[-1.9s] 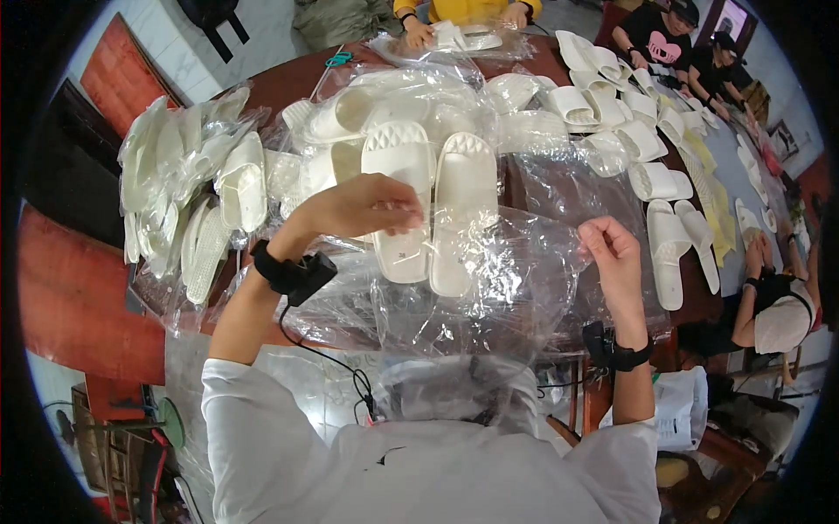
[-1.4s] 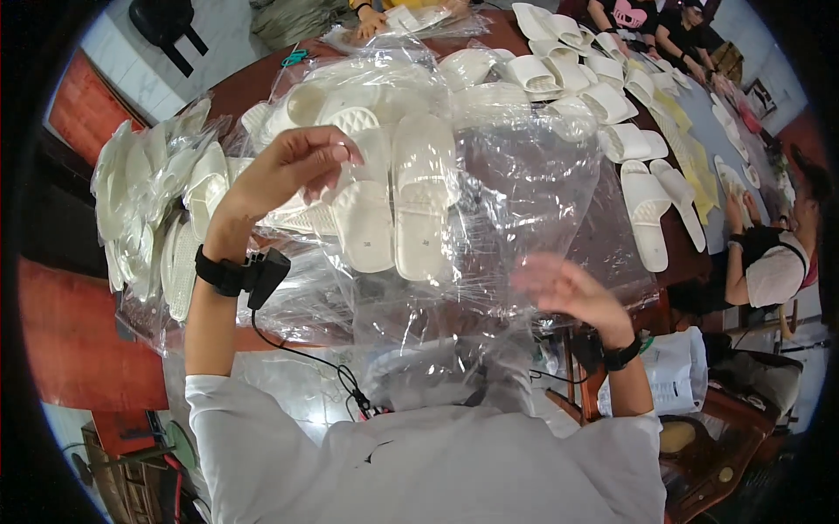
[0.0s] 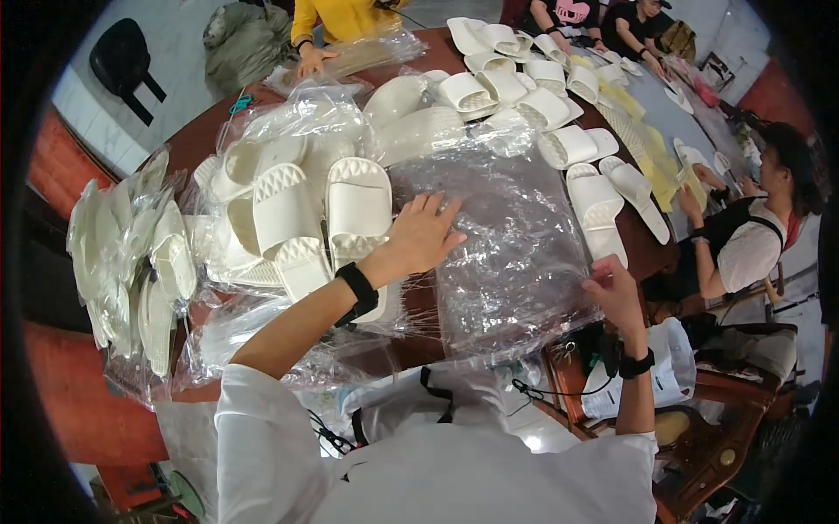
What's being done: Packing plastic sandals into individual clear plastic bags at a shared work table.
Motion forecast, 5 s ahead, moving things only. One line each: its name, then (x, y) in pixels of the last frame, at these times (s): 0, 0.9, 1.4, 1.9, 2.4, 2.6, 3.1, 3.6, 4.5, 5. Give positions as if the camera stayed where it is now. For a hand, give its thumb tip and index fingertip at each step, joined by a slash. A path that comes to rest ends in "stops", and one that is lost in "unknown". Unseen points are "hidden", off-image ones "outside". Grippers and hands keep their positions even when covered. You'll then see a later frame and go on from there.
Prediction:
clear plastic bag: (509, 249) (504, 231) (501, 234) (494, 235) stops
white slide sandal: (288, 233) (288, 233) (288, 233) (299, 242) (300, 242) (296, 253) (324, 301) (380, 313) (375, 315) (372, 314)
white slide sandal: (359, 236) (359, 236) (359, 236) (359, 236) (375, 260) (375, 260) (408, 280) (450, 294) (444, 294) (436, 290)
left hand: (460, 236)/(454, 199) (475, 243)/(459, 207) (441, 308)/(446, 254) (284, 256)/(272, 195) (284, 244)/(275, 190) (281, 251)/(275, 195) (309, 299)/(298, 240) (373, 314)/(359, 262) (379, 301)/(379, 268) (377, 334)/(380, 322)
right hand: (583, 282)/(592, 273) (470, 334)/(475, 277) (483, 334)/(482, 278) (461, 324)/(461, 289) (404, 257)/(418, 237) (405, 251)/(421, 241) (446, 268)/(458, 268) (488, 287)/(496, 282) (480, 287)/(486, 279) (455, 323)/(455, 315)

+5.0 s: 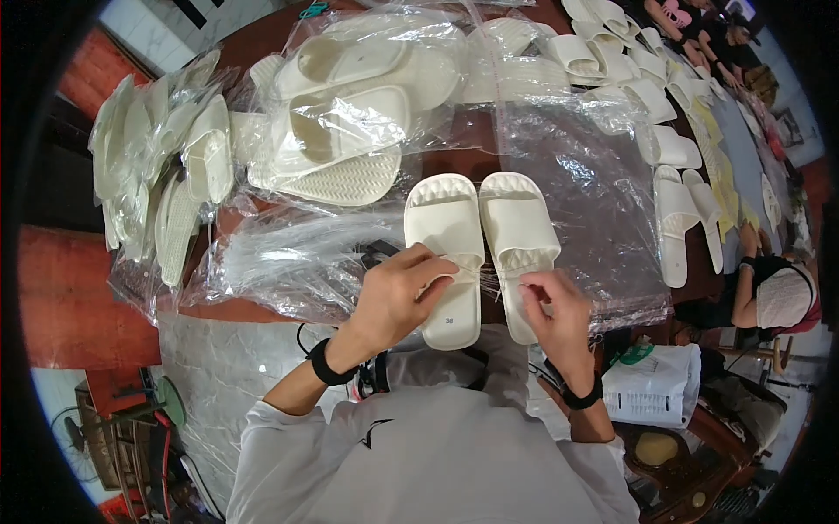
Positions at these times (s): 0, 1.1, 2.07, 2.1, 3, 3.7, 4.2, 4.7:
thin clear plastic tie: (485, 275) (480, 288) (470, 286) (471, 288) (463, 292) (464, 293) (486, 275) hidden
left hand: (444, 282)/(452, 269) (457, 294)/(469, 275) (443, 290)/(445, 279) (444, 291)/(446, 280) (454, 296)/(454, 286) (458, 296)/(457, 288) (461, 307)/(462, 281) (403, 280)/(409, 273)
right hand: (527, 289)/(530, 281) (490, 306)/(492, 302) (499, 304)/(505, 289) (496, 303)/(501, 287) (474, 298)/(476, 294) (474, 298)/(476, 292) (494, 284)/(509, 265) (489, 257)/(503, 260)

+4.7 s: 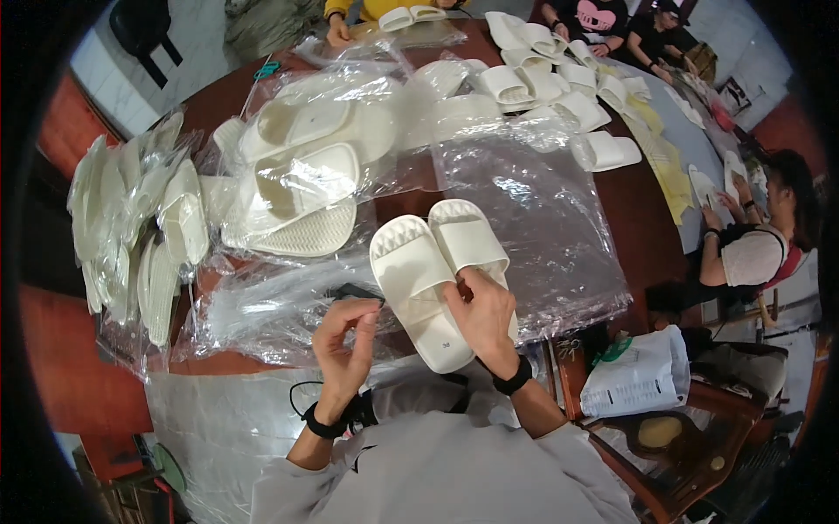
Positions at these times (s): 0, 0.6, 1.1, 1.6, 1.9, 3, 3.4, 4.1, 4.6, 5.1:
white slide sandal: (418, 291) (604, 267) (630, 233) stops
white slide sandal: (477, 267) (624, 261) (663, 230) stops
clear plastic bag: (325, 144) (325, 144) (325, 144) (325, 144) (325, 144) (312, 136) (341, 90) (97, 135) (218, 350) (369, 302)
white slide sandal: (296, 187) (296, 187) (296, 187) (296, 187) (296, 187) (301, 192) (318, 147) (355, 211) stops
white slide sandal: (296, 127) (296, 127) (296, 127) (296, 127) (296, 127) (337, 115) (391, 125) (402, 149) stops
left hand: (371, 316)/(375, 308) (511, 335)/(514, 286) (493, 359)/(524, 312) (507, 331)/(530, 294) (433, 386)/(447, 319) (236, 110)/(237, 114) (285, 15)/(286, 24) unknown
right hand: (446, 285)/(460, 285) (631, 263)/(630, 260) (654, 224)/(658, 228) (533, 272)/(549, 240) (543, 269)/(556, 239) (450, 305)/(446, 289) (446, 305)/(443, 288) (443, 306)/(439, 288) (491, 292)/(498, 268) (532, 282)/(526, 270)

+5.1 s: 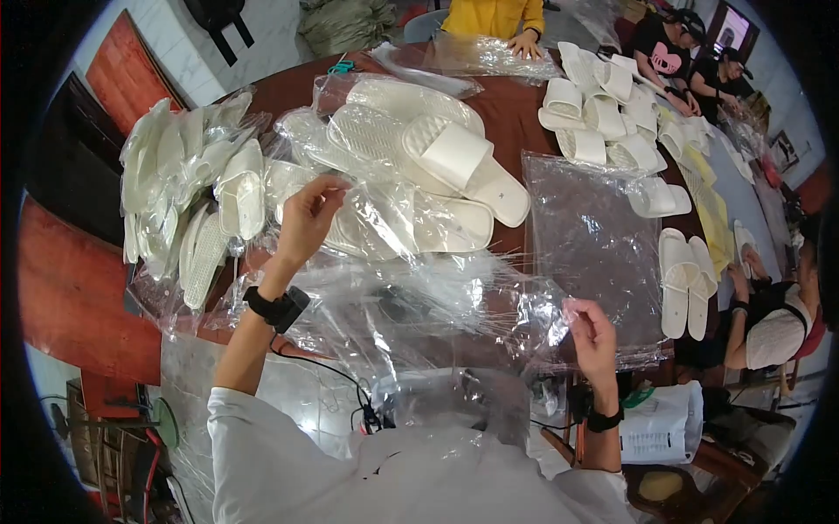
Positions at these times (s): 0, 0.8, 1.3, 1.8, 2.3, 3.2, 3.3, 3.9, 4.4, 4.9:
clear plastic bag: (413, 308) (415, 288) (431, 288) (419, 283) (416, 285) (504, 264) (547, 261) (590, 279) (583, 272) (583, 267)
left hand: (338, 193)/(343, 185) (360, 180)/(366, 181) (335, 233)/(349, 201) (410, 163)/(406, 154) (394, 148)/(395, 140) (370, 217)/(367, 218) (402, 181)/(398, 182) (560, 278)/(576, 234) (550, 279)/(567, 236) (557, 282)/(577, 239)
right hand: (572, 315)/(569, 303) (564, 310)/(561, 305) (599, 311)/(596, 308) (604, 300)/(599, 300) (600, 296)/(597, 297) (636, 316)/(634, 314) (647, 319)/(644, 316) (671, 335)/(676, 329) (629, 284)/(646, 261) (593, 281)/(616, 246)

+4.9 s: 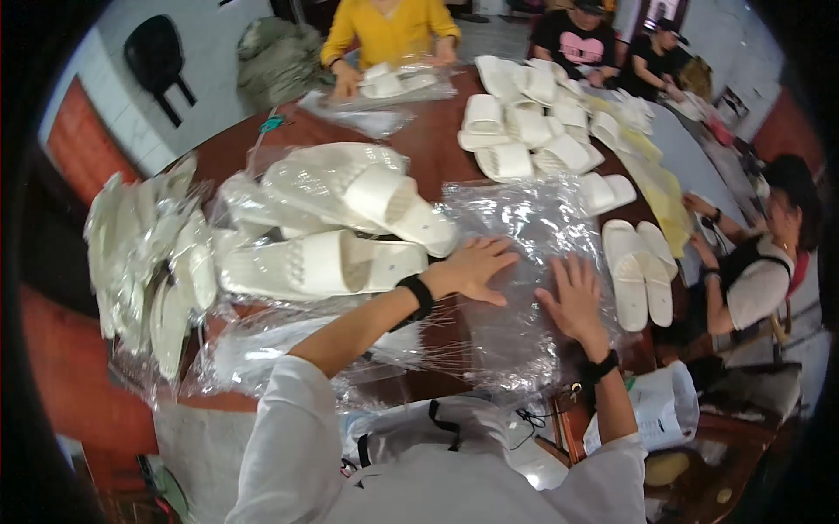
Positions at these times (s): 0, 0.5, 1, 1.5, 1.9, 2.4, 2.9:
white slide sandal: (351, 263) (351, 263) (359, 267) (369, 252) (374, 250) (334, 241) (489, 348)
white slide sandal: (397, 207) (397, 207) (397, 207) (397, 207) (406, 207) (388, 165) (570, 302)
left hand: (499, 304)/(513, 256) (405, 305)/(406, 260) (352, 262)/(327, 219) (378, 206)/(356, 181) (362, 200)/(354, 196) (339, 190)/(332, 166) (530, 300)/(526, 283)
right hand: (538, 294)/(555, 255) (558, 299)/(565, 271) (485, 359)/(480, 338) (482, 363)/(479, 343) (481, 366)/(478, 344) (489, 358)/(490, 327) (541, 347)/(551, 329)

